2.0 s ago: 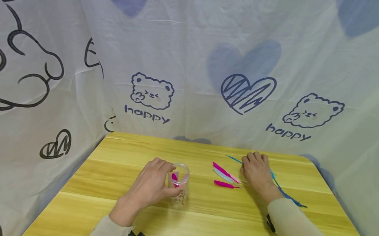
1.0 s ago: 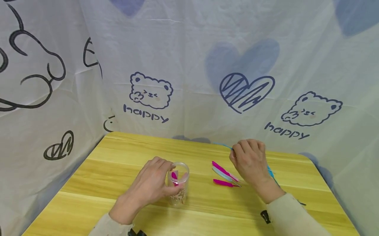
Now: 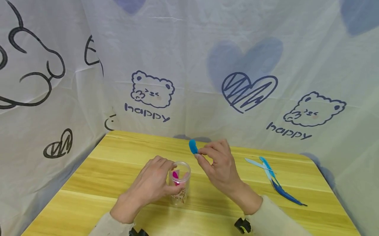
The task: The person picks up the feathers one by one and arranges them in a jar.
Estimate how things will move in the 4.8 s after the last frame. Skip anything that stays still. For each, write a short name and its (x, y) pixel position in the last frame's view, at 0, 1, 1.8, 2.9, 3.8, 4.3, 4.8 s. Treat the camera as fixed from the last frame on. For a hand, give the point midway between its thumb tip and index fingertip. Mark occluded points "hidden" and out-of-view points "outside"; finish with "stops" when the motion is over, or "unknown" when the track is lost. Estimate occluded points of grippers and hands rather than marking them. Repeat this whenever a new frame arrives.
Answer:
turquoise feather: (194, 148) (176, 165) (174, 169) hidden hidden hidden hidden
right hand: (195, 153) (183, 167) (175, 164) (176, 168) (210, 156) (231, 164) (230, 170)

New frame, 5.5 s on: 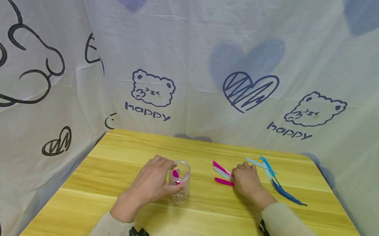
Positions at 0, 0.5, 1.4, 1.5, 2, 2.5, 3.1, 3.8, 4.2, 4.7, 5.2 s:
pale gray-blue feather: (223, 174) (224, 175) (225, 171) (225, 171) (224, 164) (217, 158) (209, 156) (195, 149) (184, 152) (180, 162) (181, 174)
right hand: (230, 176) (230, 178) (231, 171) (231, 170) (230, 164) (223, 158) (216, 156) (196, 152) (185, 158) (183, 165) (184, 166)

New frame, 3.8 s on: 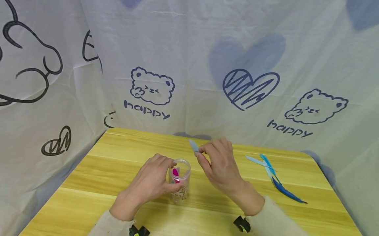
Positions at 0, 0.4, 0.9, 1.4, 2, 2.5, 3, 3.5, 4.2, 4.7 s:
pale gray-blue feather: (195, 147) (184, 151) (179, 161) (180, 173) hidden hidden hidden hidden hidden hidden
right hand: (196, 151) (185, 156) (183, 164) (183, 165) (195, 157) (223, 158) (228, 167) (226, 172) (226, 174) (227, 170)

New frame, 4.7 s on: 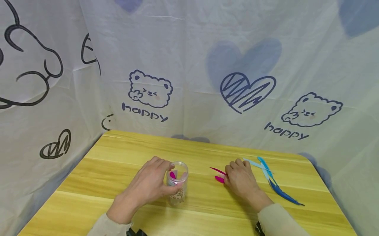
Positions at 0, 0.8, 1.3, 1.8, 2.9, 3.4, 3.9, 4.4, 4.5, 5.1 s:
magenta feather: (220, 171) (222, 161) (218, 158) (204, 154) (180, 162) (179, 175) (180, 178) stops
right hand: (225, 172) (227, 161) (221, 157) (206, 154) (182, 165) (182, 168) (185, 166) (205, 162) (209, 161) (228, 165)

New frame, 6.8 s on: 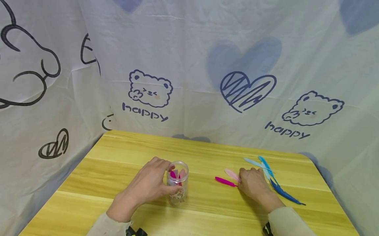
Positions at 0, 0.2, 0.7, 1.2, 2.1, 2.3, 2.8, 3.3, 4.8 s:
light pink feather: (232, 174) (232, 175) (230, 175) (231, 167) (206, 151) (198, 149) (180, 150) (178, 159) (178, 174)
right hand: (238, 180) (236, 179) (236, 173) (235, 166) (210, 155) (202, 152) (183, 156) (181, 162) (227, 168)

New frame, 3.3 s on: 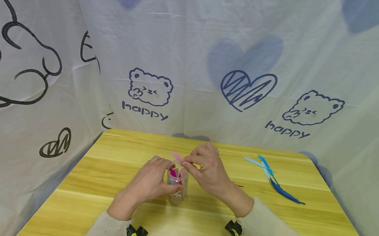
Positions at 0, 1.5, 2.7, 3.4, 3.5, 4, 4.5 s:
light pink feather: (178, 158) (178, 173) hidden hidden hidden hidden hidden
magenta feather: (224, 181) (224, 181) (224, 181) (230, 175) (230, 175) (231, 168) (230, 164)
right hand: (182, 161) (227, 167) (230, 180) (233, 177) (232, 176) (233, 168) (233, 164)

